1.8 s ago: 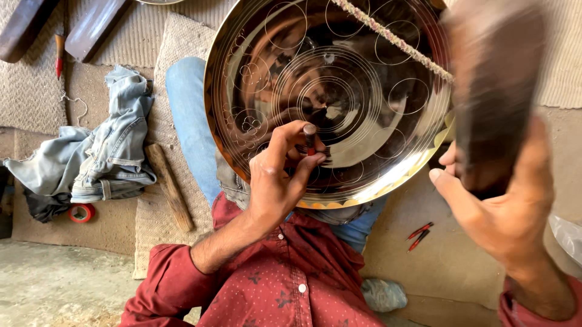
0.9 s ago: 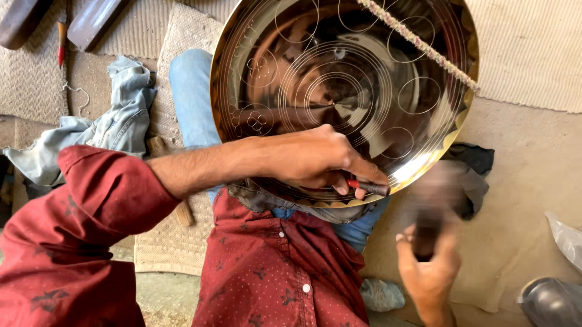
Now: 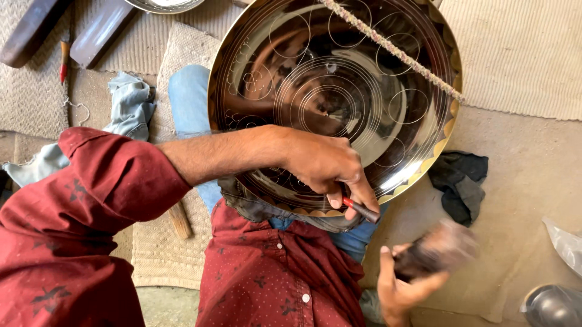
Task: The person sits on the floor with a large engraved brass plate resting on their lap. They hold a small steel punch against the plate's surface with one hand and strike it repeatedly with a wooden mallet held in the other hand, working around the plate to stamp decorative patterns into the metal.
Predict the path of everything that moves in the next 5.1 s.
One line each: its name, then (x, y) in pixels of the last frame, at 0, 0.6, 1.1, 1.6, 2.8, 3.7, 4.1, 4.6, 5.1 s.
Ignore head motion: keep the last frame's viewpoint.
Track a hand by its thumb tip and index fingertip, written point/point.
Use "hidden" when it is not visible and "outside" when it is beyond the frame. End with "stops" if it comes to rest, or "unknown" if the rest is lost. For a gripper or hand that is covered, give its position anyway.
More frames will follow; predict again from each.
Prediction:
small steel punch with red band: (358, 208) (366, 182) (351, 193) (343, 166) (259, 150) (295, 153) (295, 153) (316, 158) (341, 192)
dark wooden mallet: (434, 252) (409, 235) (460, 262) (398, 186) (376, 127) (464, 140) (514, 124) (392, 170) (424, 229)
left hand: (337, 211)/(383, 218) (345, 190)/(384, 178) (331, 194)/(375, 192) (321, 168)/(358, 151) (293, 156)/(267, 140) (303, 169)/(293, 136) (304, 170)/(292, 139) (312, 175)/(316, 137) (320, 201)/(360, 183)
right hand: (387, 251)/(442, 257) (375, 247)/(424, 236) (388, 246)/(448, 247) (406, 223)/(445, 184) (414, 191)/(399, 104) (427, 208)/(486, 157) (444, 189)/(545, 115) (419, 219)/(419, 154) (381, 261)/(419, 223)

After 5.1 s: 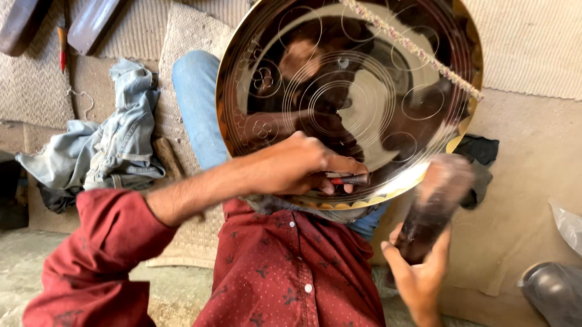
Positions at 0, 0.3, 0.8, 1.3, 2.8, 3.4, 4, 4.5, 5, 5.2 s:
small steel punch with red band: (348, 180) (346, 196) (327, 149) (299, 145) (327, 152) (306, 145) (329, 155) (301, 148) (290, 151) (295, 151)
dark wooden mallet: (429, 213) (383, 215) (465, 169) (390, 117) (404, 195) (386, 158) (423, 153) (380, 150) (395, 90) (389, 89)
left hand: (327, 188)/(368, 171) (325, 198)/(364, 194) (318, 166)/(332, 131) (304, 159)/(298, 131) (318, 171)/(336, 139) (307, 162)/(308, 131) (320, 172)/(334, 139) (308, 162)/(301, 135) (309, 163)/(289, 140) (310, 162)/(290, 138)
right hand: (386, 243)/(424, 208) (375, 242)/(414, 221) (423, 213)/(479, 168) (437, 177)/(408, 115) (404, 231)/(428, 193) (438, 198)/(424, 136) (445, 199)/(454, 138) (436, 184)/(413, 126) (451, 144)/(434, 69) (435, 169)/(405, 95)

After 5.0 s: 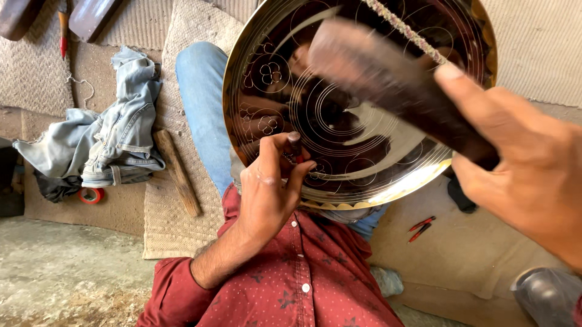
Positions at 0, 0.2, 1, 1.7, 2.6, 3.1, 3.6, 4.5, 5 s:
small steel punch with red band: (292, 148) (297, 148) (351, 171) (317, 146) (288, 156) (297, 153) (334, 155) (360, 181) (355, 197)
dark wooden mallet: (402, 91) (396, 90) (437, 182) (426, 161) (374, 106) (373, 114) (409, 161) (480, 245) (407, 231)
left hand: (310, 161)/(292, 137) (311, 160)/(293, 136) (333, 181)/(366, 157) (319, 165)/(314, 128) (309, 164)/(280, 147) (314, 164)/(286, 143) (330, 171)/(339, 134) (344, 192)/(382, 174) (336, 202)/(377, 197)
right hand: (455, 147)/(443, 71) (437, 172)/(411, 97) (418, 236)/(444, 184) (430, 200)/(467, 156) (447, 145)/(398, 75) (452, 171)/(388, 111) (449, 199)/(444, 128) (391, 270)/(465, 241) (388, 251)/(412, 243)

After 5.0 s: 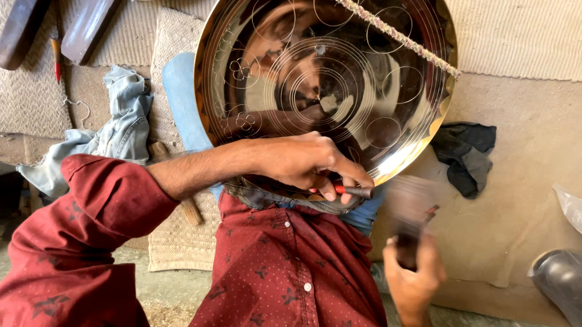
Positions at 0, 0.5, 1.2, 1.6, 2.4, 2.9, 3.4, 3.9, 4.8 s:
small steel punch with red band: (351, 191) (348, 202) (354, 197) (351, 157) (319, 143) (349, 169) (321, 142) (336, 143) (360, 192)
dark wooden mallet: (410, 222) (391, 228) (410, 228) (417, 213) (402, 126) (433, 168) (410, 146) (411, 125) (404, 212)
left hand: (332, 197)/(373, 188) (330, 205)/(373, 203) (332, 198)/(377, 196) (347, 162)/(372, 147) (323, 160)/(321, 123) (336, 182)/(366, 152) (325, 159)/(318, 125) (335, 160)/(334, 133) (346, 197)/(384, 190)
right hand: (393, 244)/(416, 233) (381, 243)/(413, 241) (387, 241)/(416, 236) (385, 233)/(429, 214) (438, 178)/(429, 112) (428, 219)/(441, 171) (436, 185)/(449, 141) (439, 185)/(424, 123) (390, 238)/(425, 219)

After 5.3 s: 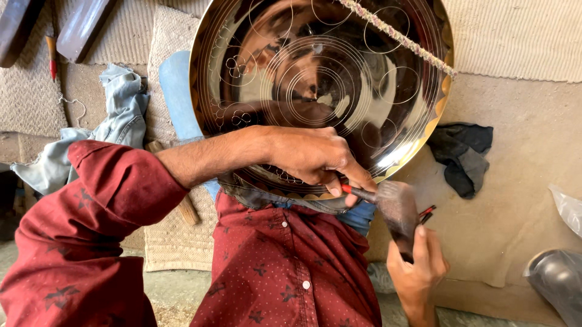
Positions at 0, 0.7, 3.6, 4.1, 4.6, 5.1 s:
large engraved brass plate: (319, 83) (319, 83) (328, 74) (331, 79) (329, 79) (325, 80)
small steel punch with red band: (357, 193) (309, 138) hidden hidden hidden (323, 122)
dark wooden mallet: (400, 220) (414, 163) (514, 93) (490, 117) (504, 116) (467, 165)
left hand: (340, 197)/(383, 189) (320, 156)/(309, 124) unknown
right hand: (397, 238)/(427, 234) (423, 195)/(444, 163) (409, 147)/(453, 130) (397, 159)/(447, 136) (414, 151)/(468, 135) (394, 190)/(416, 174)

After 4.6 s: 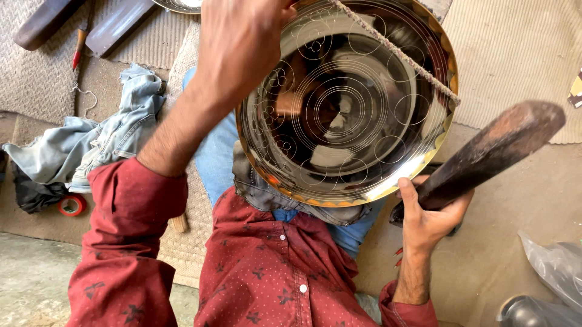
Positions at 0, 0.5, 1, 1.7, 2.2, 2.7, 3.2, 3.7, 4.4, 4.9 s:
small steel punch with red band: hidden (331, 142) (350, 161) (354, 178) (353, 177) (330, 151) (308, 147) (309, 147) (345, 157) (355, 195)
dark wooden mallet: (484, 159) (450, 202) (454, 206) (437, 215) (393, 193) (390, 161) (387, 115) (458, 102) (412, 163) (415, 231)
left hand: (288, 10)/(298, 3) (330, 160)/(337, 126) (338, 174)/(366, 145) (338, 186)/(376, 167) (338, 184)/(372, 166) (320, 161)/(338, 131) (312, 160)/(305, 133) (315, 160)/(306, 134) (333, 172)/(351, 142) (336, 202)/(377, 191)
right hand: (405, 182)/(453, 173) (383, 220)/(403, 206) (388, 238)/(424, 216) (397, 228)/(429, 214) (391, 225)/(431, 193) (412, 199)/(426, 148) (426, 180)/(398, 119) (428, 172)/(439, 97) (426, 210)/(446, 152) (380, 240)/(413, 226)

